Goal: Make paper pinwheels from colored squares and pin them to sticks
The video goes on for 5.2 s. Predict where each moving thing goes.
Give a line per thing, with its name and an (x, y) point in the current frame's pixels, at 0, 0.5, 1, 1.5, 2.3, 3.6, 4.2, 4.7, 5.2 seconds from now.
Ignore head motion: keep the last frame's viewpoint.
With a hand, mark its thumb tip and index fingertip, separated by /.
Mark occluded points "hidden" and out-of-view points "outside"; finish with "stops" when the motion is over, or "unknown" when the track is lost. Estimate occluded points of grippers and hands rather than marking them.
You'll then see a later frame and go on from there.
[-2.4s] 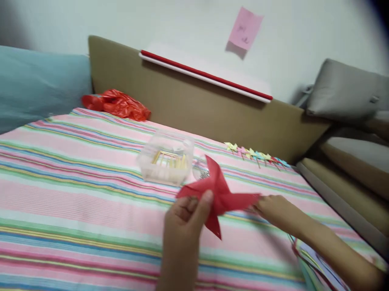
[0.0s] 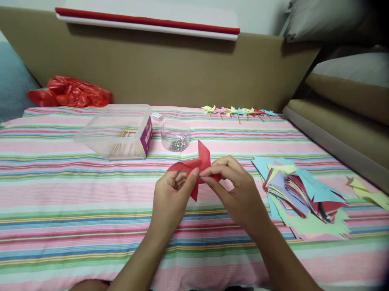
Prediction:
red paper pinwheel: (199, 169) (200, 169) (202, 170) (204, 169) (211, 174) (234, 159) (239, 157) (248, 156) (268, 161)
thin wooden stick: hidden hidden hidden hidden hidden hidden hidden (184, 130) (219, 164)
left hand: (200, 170)/(197, 183) (203, 173)/(197, 190) (203, 175)/(200, 190) (204, 175)/(206, 174) (205, 179)/(206, 180) (135, 123)/(129, 127) unknown
right hand: (206, 176)/(203, 178) (207, 175)/(204, 177) (207, 177)/(207, 179) (207, 174)/(208, 175) (209, 176)/(206, 172) (237, 158)/(231, 154) (243, 154)/(235, 154) (255, 154)/(241, 152) (267, 159)/(259, 165)

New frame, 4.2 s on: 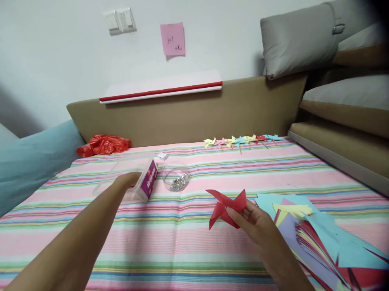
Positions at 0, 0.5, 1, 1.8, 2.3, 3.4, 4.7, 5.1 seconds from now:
red paper pinwheel: (227, 207) (230, 210) (237, 225) (223, 245) (211, 273) (212, 249) (214, 170) (197, 145)
thin wooden stick: hidden (162, 196) (194, 227) (203, 238) (200, 240) (204, 237) (217, 190) (200, 153)
right hand: (228, 207)/(225, 201) (232, 212)/(226, 204) (233, 226)/(231, 229) (225, 237)/(224, 238) (216, 264)/(210, 269) (219, 246)/(215, 249) (215, 192)/(214, 207) (198, 156)/(201, 155)

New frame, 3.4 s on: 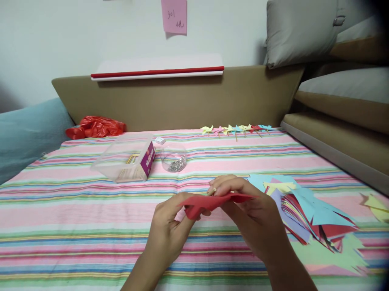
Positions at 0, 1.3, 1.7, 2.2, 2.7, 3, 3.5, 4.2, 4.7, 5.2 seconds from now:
red paper pinwheel: (213, 202) (212, 150) (194, 131) stops
light blue paper square: (320, 209) (320, 209) (320, 209) (320, 209) (320, 209) (320, 209) (307, 195) (366, 174) (209, 197) (197, 191)
thin wooden stick: (205, 194) (213, 167) (196, 138) (194, 138) hidden hidden hidden hidden hidden hidden
left hand: (200, 206)/(209, 205) (199, 188)/(199, 185) unknown
right hand: (220, 197)/(216, 198) (212, 169)/(210, 183) (194, 142)/(197, 141) (192, 141)/(196, 140) (236, 155)/(237, 157) (307, 191)/(309, 187) (299, 194)/(300, 192) (374, 185)/(367, 168) (221, 186)/(212, 180) (205, 219)/(205, 194)

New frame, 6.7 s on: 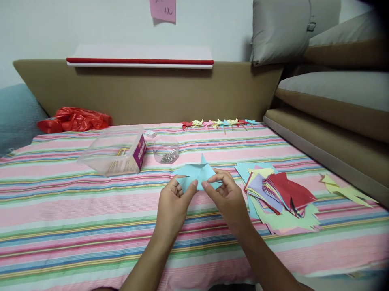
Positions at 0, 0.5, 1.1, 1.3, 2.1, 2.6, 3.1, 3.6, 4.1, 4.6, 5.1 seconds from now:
light blue paper square: (196, 175) (206, 190) (203, 172) (202, 173) (182, 173) (191, 174) (193, 173) (193, 173) (191, 173) (200, 184) (203, 180)
left hand: (200, 180)/(196, 180) (207, 190)/(202, 182) (200, 179)/(196, 178) (200, 178)/(194, 180) (183, 173)/(181, 180) (192, 177)/(188, 186) (193, 178)/(191, 187) (194, 178)/(192, 186) (192, 178)/(189, 183) (198, 184)/(190, 187) (200, 187)/(192, 170)
right hand: (206, 181)/(210, 181) (205, 188)/(202, 183) (205, 174)/(200, 167) (204, 173)/(195, 172) (192, 195)/(192, 190) (195, 181)/(199, 186) (195, 181)/(203, 188) (196, 180)/(204, 189) (193, 182)/(201, 189) (203, 187)/(198, 181) (201, 182)/(199, 180)

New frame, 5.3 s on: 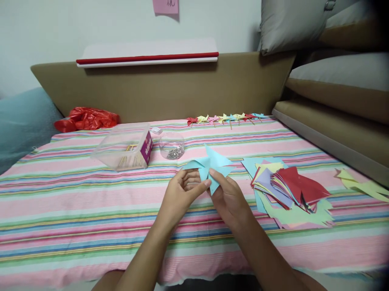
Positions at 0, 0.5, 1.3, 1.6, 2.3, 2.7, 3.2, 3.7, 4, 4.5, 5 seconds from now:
light blue paper square: (208, 167) (198, 167) (196, 169) (198, 169) (200, 168) (200, 168) (206, 182) (211, 171) (209, 170) (205, 170) (189, 167)
left hand: (210, 180)/(202, 169) (196, 168)/(194, 173) (199, 170)/(194, 180) (200, 171)/(196, 179) (203, 172)/(195, 183) (198, 170)/(193, 181) (206, 182)/(196, 192) (212, 183)/(209, 173) (211, 181)/(207, 174) (206, 172)/(203, 172) (188, 164)/(189, 165)
right hand: (209, 168)/(206, 171) (211, 170)/(207, 163) (203, 175)/(203, 178) (203, 175)/(207, 179) (203, 175)/(206, 179) (210, 172)/(213, 164) (204, 184)/(203, 186) (214, 171)/(209, 171) (212, 171)/(208, 173) (206, 172)/(201, 171) (204, 182)/(205, 169)

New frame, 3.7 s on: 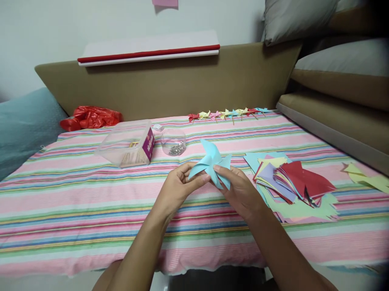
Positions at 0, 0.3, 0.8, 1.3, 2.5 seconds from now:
light blue paper square: (211, 165) (209, 164) (205, 164) (190, 162) (198, 163)
left hand: (212, 176)/(210, 167) (211, 175)/(208, 168) (206, 166)/(204, 167) (189, 159)/(190, 160) (199, 164)/(198, 166)
right hand: (214, 165)/(209, 166) (213, 165)/(209, 168) (207, 166)/(202, 165) (204, 176)/(206, 164) (207, 171)/(205, 172)

